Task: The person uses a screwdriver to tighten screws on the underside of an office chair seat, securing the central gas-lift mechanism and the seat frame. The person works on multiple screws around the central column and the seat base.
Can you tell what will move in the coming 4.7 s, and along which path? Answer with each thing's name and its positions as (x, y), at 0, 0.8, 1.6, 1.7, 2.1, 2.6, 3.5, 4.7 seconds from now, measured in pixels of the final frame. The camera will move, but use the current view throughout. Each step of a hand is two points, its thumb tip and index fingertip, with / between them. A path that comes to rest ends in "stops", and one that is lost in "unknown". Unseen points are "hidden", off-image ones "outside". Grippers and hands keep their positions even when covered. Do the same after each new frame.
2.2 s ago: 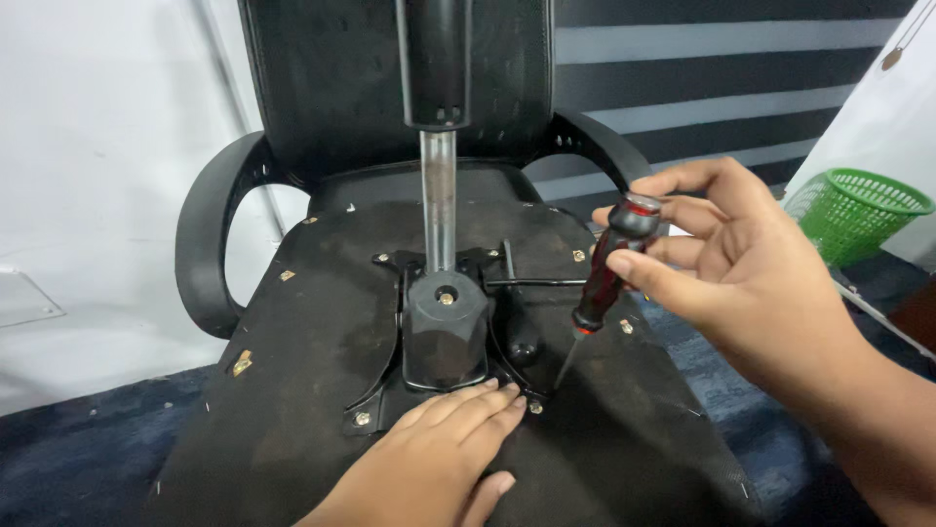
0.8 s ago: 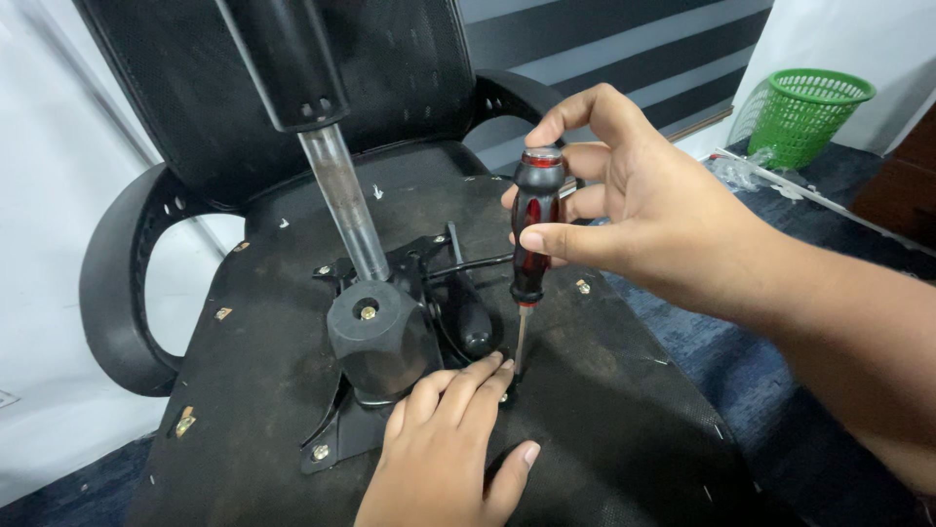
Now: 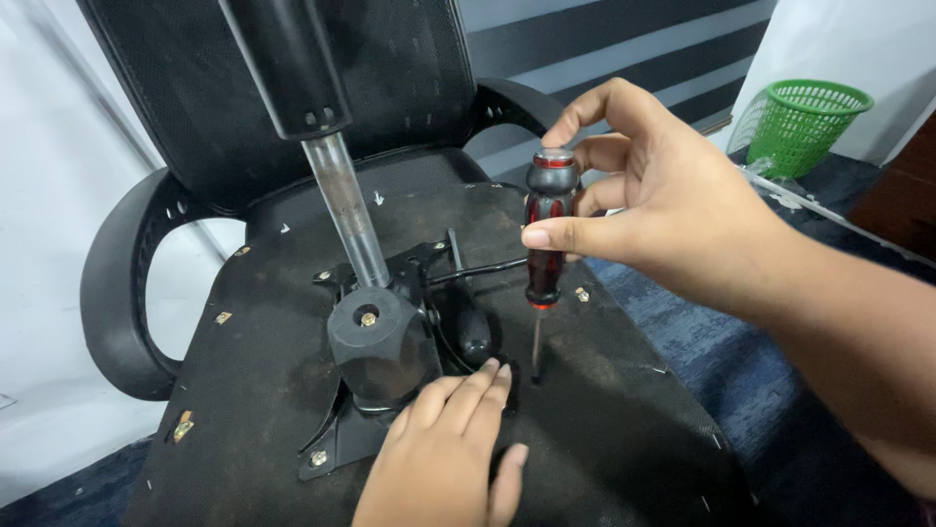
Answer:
red and black screwdriver: (546, 258) (523, 250) (500, 285) (501, 281) (501, 267) (521, 274) (537, 267) (496, 278)
left hand: (514, 457)/(499, 376) (487, 446)/(497, 401) (474, 452)/(486, 412) (465, 460)/(480, 414) (405, 496)/(421, 445) (402, 494)/(417, 449) (396, 499)/(415, 452) (408, 512)/(428, 438)
right hand: (537, 242)/(562, 153) (515, 235)/(545, 138) (506, 265)/(511, 181) (507, 254)/(518, 173) (539, 189)/(532, 170) (534, 176)/(527, 182) (546, 200)/(531, 176) (523, 196)/(500, 163)

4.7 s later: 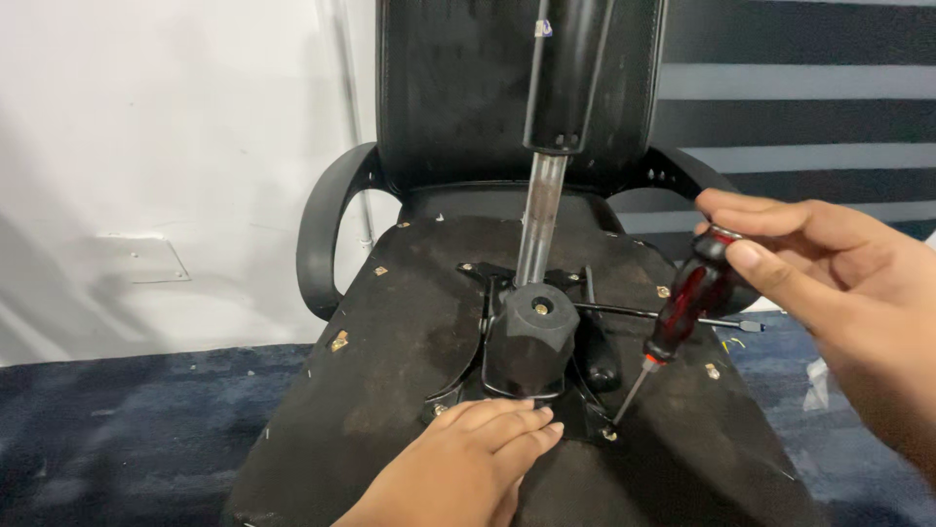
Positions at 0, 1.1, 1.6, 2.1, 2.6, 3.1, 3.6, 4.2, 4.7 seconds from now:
red and black screwdriver: (680, 312) (709, 320) (703, 313) (702, 312) (697, 312) (698, 315) (698, 309) (696, 320) (706, 323)
left hand: (513, 487)/(552, 431) (565, 504)/(589, 426) (577, 457)/(593, 397) (553, 444)/(585, 396) stops
right hand: (739, 250)/(719, 217) (757, 255)/(771, 251) (766, 246)/(758, 237) (770, 255)/(752, 228) (784, 257)/(754, 235) (781, 248)/(738, 218) (781, 238)/(753, 216) (762, 250)/(755, 238) (759, 252)/(760, 243)

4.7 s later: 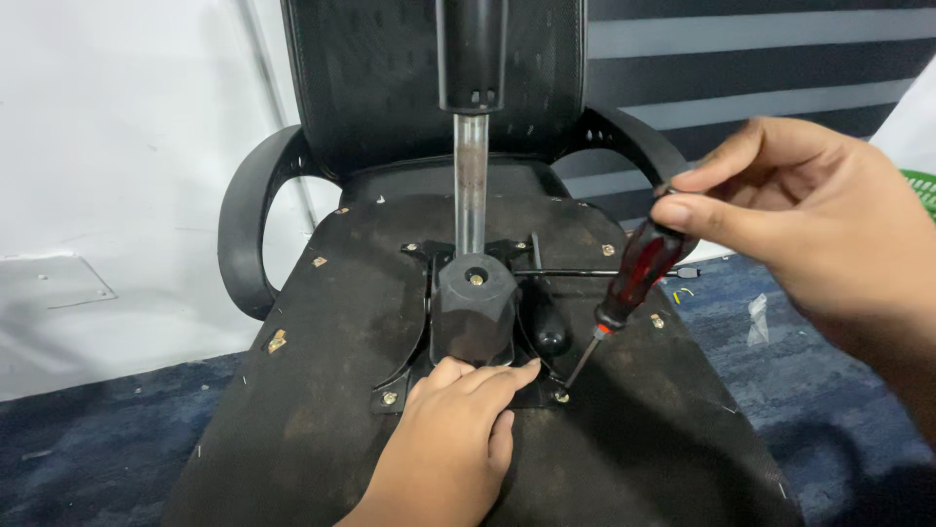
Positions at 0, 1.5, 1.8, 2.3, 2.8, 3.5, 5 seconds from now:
right hand: (673, 204)/(674, 195) (670, 206)/(678, 194) (685, 196)/(659, 180) (666, 209)/(672, 179) (666, 215)/(665, 189) (680, 210)/(647, 184) (688, 198)/(661, 183)

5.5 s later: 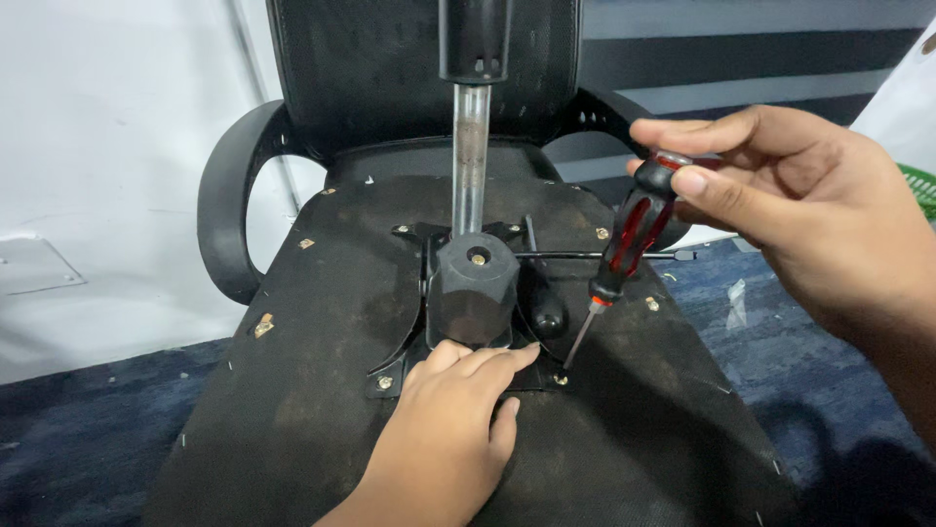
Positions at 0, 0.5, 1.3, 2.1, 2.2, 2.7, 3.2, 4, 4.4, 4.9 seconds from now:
right hand: (692, 178)/(675, 159) (684, 181)/(678, 164) (681, 200)/(697, 160) (659, 191)/(659, 150) (676, 181)/(649, 151) (680, 183)/(653, 158) (677, 190)/(674, 167) (682, 181)/(667, 162) (685, 182)/(662, 157) (680, 176)/(651, 156)

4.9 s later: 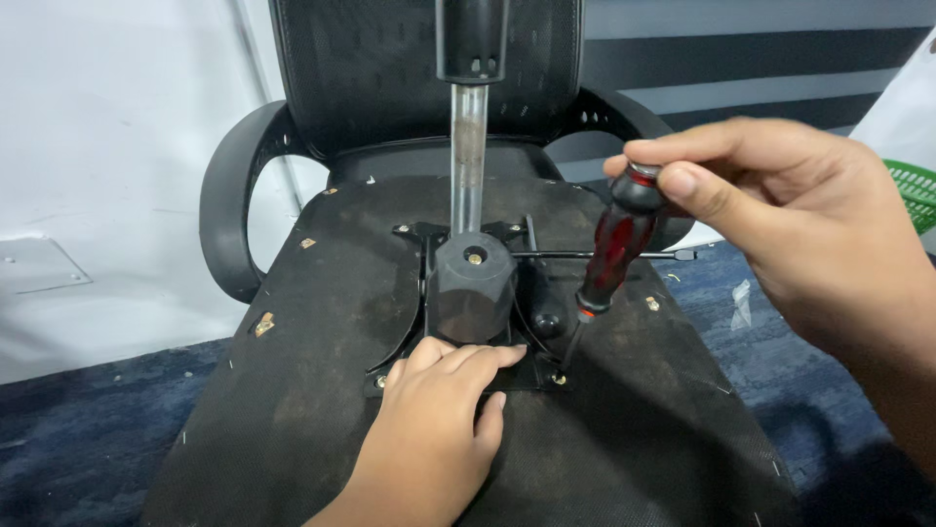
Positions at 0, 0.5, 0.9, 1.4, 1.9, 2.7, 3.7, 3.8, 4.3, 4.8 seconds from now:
right hand: (671, 177)/(642, 157) (650, 194)/(646, 159) (664, 187)/(656, 156) (665, 198)/(647, 160) (694, 174)/(667, 162) (697, 165)/(657, 157) (672, 182)/(642, 146) (655, 182)/(642, 142) (654, 205)/(663, 169) (676, 187)/(663, 166)

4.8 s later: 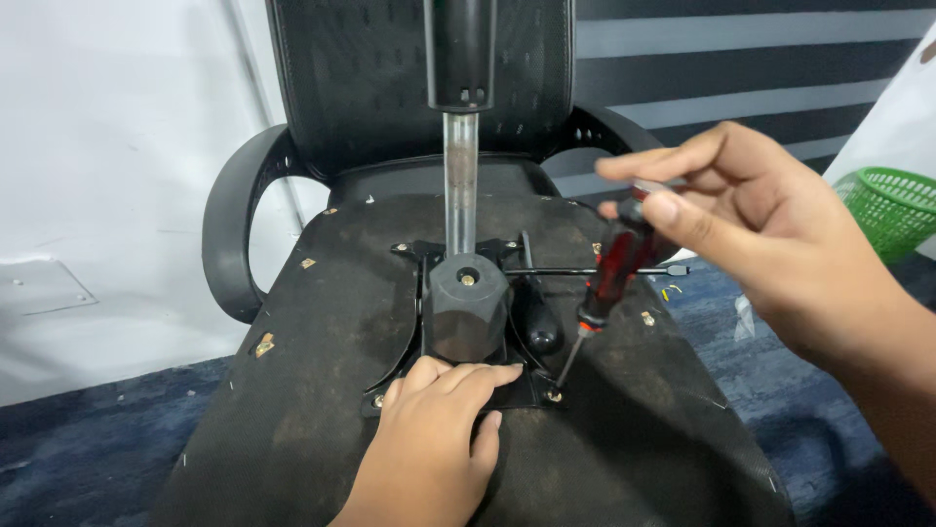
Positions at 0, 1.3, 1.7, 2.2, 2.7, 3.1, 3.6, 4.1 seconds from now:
red and black screwdriver: (613, 275) (604, 111) (527, 96) (527, 86) (522, 77) (494, 84) (526, 79) (572, 108)
left hand: (493, 421)/(513, 366) (468, 290)/(468, 249) (481, 294)/(472, 255) (481, 207)/(492, 176) (505, 190)/(516, 128) (515, 202)/(491, 175) (526, 193)/(509, 155) (541, 212)/(520, 196)
right hand: (665, 209)/(653, 188) (693, 54)/outside outside outside outside outside outside outside

